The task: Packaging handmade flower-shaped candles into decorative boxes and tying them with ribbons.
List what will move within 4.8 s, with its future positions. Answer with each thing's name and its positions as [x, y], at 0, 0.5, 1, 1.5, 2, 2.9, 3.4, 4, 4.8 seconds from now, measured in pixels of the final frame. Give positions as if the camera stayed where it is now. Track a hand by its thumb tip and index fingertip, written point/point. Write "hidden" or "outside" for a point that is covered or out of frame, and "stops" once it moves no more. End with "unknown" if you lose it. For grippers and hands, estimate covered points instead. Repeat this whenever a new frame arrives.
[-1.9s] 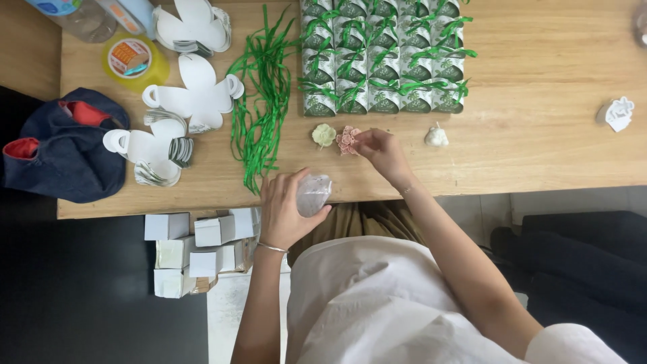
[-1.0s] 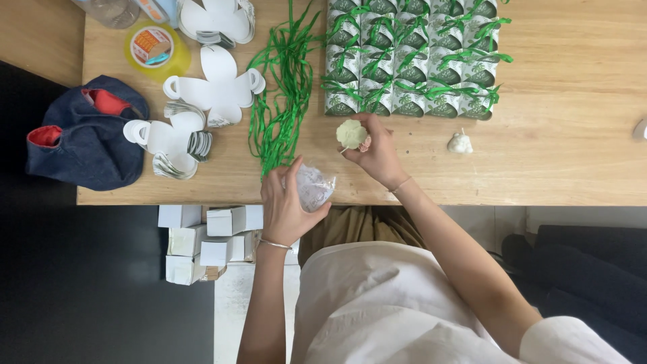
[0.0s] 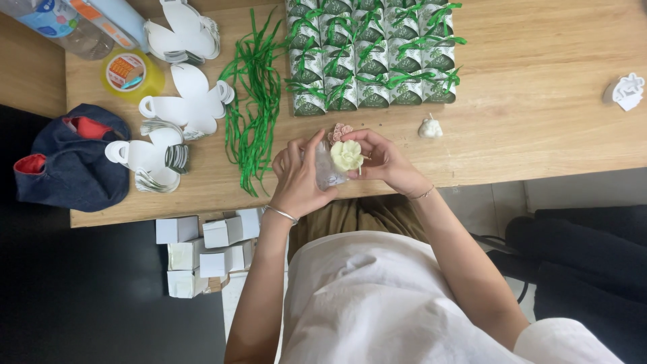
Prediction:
pale yellow flower candle: [347, 155] [342, 156] [342, 163] [355, 142] [356, 142] [356, 147] [341, 142] [346, 156] [372, 160]
clear plastic bag with paper label: [330, 169] [335, 176] [342, 176] [332, 161] [335, 159] [341, 155] [352, 143] [354, 140] [371, 148]
left hand: [334, 189]/[319, 131] [338, 196]/[326, 140] [348, 192]/[331, 133] [316, 157]/[322, 150] [335, 155]/[334, 145] [348, 163]/[341, 138] [353, 151]/[349, 132] [325, 136]/[335, 127] [356, 144]/[361, 138]
right hand: [351, 176]/[342, 141] [350, 173]/[338, 141] [347, 179]/[342, 150] [360, 161]/[367, 129] [364, 158]/[363, 125] [375, 159]/[372, 140] [407, 126]/[368, 127] [383, 146]/[379, 142] [399, 142]/[416, 103]

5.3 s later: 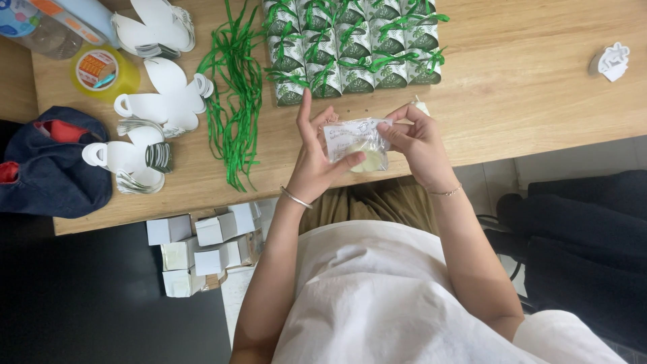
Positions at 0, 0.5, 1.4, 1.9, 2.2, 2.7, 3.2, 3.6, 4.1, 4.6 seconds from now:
pale yellow flower candle: [366, 159] [364, 156] [364, 152] [364, 155] [365, 159] [354, 161] [363, 160] [358, 153] [359, 162] [385, 143]
clear plastic bag with paper label: [357, 144] [359, 144] [359, 140] [357, 143] [357, 147] [350, 157] [356, 159] [351, 154] [354, 164] [381, 144]
left hand: [360, 151]/[308, 95] [367, 171]/[358, 123] [335, 135]/[332, 110] [365, 166]/[319, 98] [365, 172]/[360, 132] [348, 168]/[347, 139] [349, 168]/[347, 151] [357, 165]/[349, 153] [356, 169]/[349, 164] [266, 164]/[256, 153]
right hand: [383, 126]/[386, 123] [385, 125]/[390, 112] [388, 117]/[398, 103] [384, 124]/[390, 112] [383, 127]/[389, 114] [374, 144]/[363, 145] [382, 144]/[372, 134] [367, 163]/[368, 108] [372, 159]/[366, 135] [399, 135]/[393, 126]

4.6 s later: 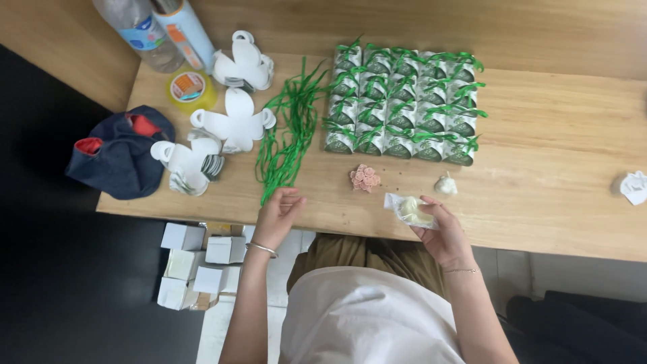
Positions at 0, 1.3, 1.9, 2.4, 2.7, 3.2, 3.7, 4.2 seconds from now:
pale yellow flower candle: [412, 210] [394, 214] [449, 214] [398, 229] [395, 230] [392, 227] [394, 229] [401, 231]
clear plastic bag with paper label: [408, 210] [390, 216] [443, 212] [394, 228] [390, 231] [390, 228] [394, 229] [401, 230]
green and white folding gift box: [236, 124] [235, 121] [398, 216] [403, 226] [400, 230] [401, 228] [404, 227] [409, 226]
left hand: [304, 201]/[297, 190] [235, 137]/[228, 134] [393, 266]/[396, 265] [401, 266]/[405, 257] [370, 235]/[348, 213] [383, 251]/[372, 218] [369, 224]/[381, 221] [385, 232]/[392, 231]
right hand: [427, 206]/[422, 198] [406, 209]/[405, 201] [457, 210]/[456, 191] [404, 227]/[412, 215] [400, 227]/[406, 214] [396, 227]/[410, 213] [397, 229]/[409, 214] [414, 217]/[442, 201]

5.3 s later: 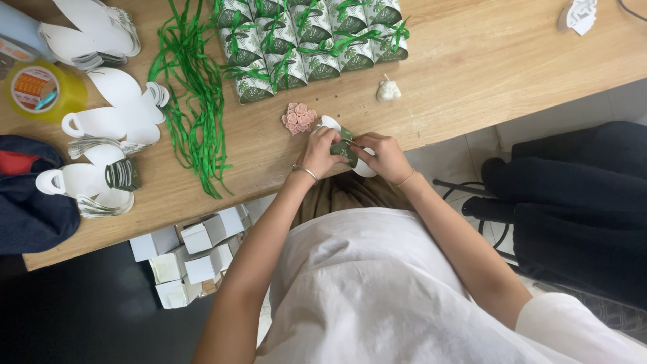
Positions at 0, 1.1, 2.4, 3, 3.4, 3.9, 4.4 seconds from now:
left hand: [348, 162]/[337, 144] [342, 164]/[336, 137] [341, 153]/[338, 147] [343, 151]/[340, 146] [341, 150]/[337, 143] [346, 163]/[331, 145] [250, 167]/[244, 161]
right hand: [354, 151]/[353, 143] [348, 154]/[345, 146] [371, 155]/[371, 129] [354, 155]/[356, 139] [356, 157]/[354, 147] [346, 160]/[342, 152] [350, 144]/[347, 141]

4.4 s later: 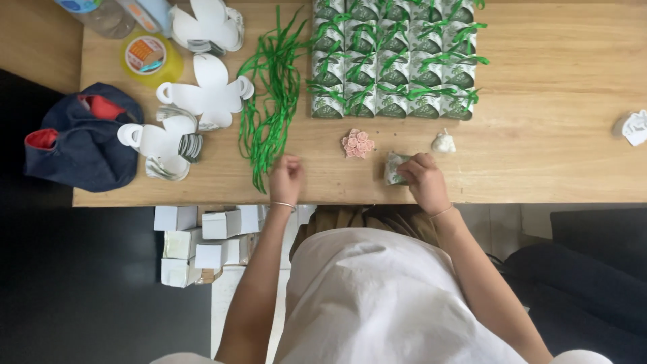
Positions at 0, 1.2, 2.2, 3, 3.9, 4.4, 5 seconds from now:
green and white folding gift box: [398, 169] [407, 151] [417, 163] [417, 164] [435, 154] stops
green ribbon: hidden [391, 194] [407, 202] [409, 203] [411, 154] [423, 152] [429, 146]
left hand: [299, 167]/[296, 160] [390, 180]/[386, 174] [403, 164]/[412, 155] [408, 164]/[412, 157] [338, 93]/[336, 95] [397, 116]/[395, 105] [435, 120]/[428, 117]
right hand: [402, 173]/[401, 169] [401, 188]/[396, 187] [428, 174]/[426, 172] [420, 172]/[414, 172] [455, 182]/[456, 187] [467, 150]/[458, 147] [457, 131]/[459, 119]

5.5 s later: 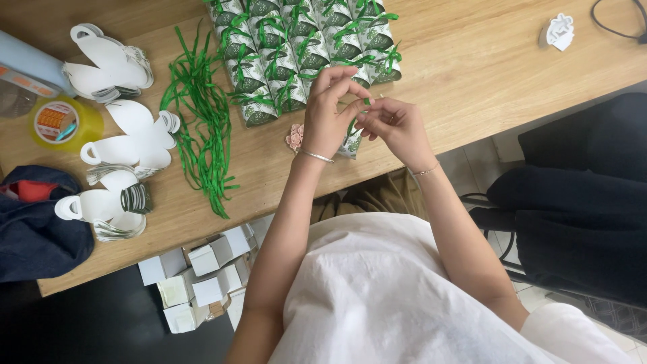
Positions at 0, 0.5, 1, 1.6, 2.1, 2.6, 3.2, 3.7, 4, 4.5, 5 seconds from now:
green ribbon: [357, 119] [361, 111] [359, 115] [356, 122] [354, 120] [355, 134] [355, 134] [351, 139] stops
left hand: [366, 100]/[363, 93] [363, 115]/[362, 107] [358, 118]/[357, 116] [355, 113]/[345, 103] [338, 118]/[331, 112] [278, 131]/[269, 131] [272, 133]/[261, 137] [303, 131]/[283, 113] [349, 145]/[351, 133] [345, 142]/[343, 141] [329, 131]/[335, 138]
right hand: [365, 115]/[361, 110] [374, 109]/[369, 112] [361, 119]/[360, 106] [374, 115]/[372, 95] [371, 119]/[367, 109] [443, 129]/[432, 135] [449, 122]/[440, 130] [416, 138]/[444, 117] [356, 151]/[358, 136] [359, 148]/[366, 145] [380, 137]/[378, 145]

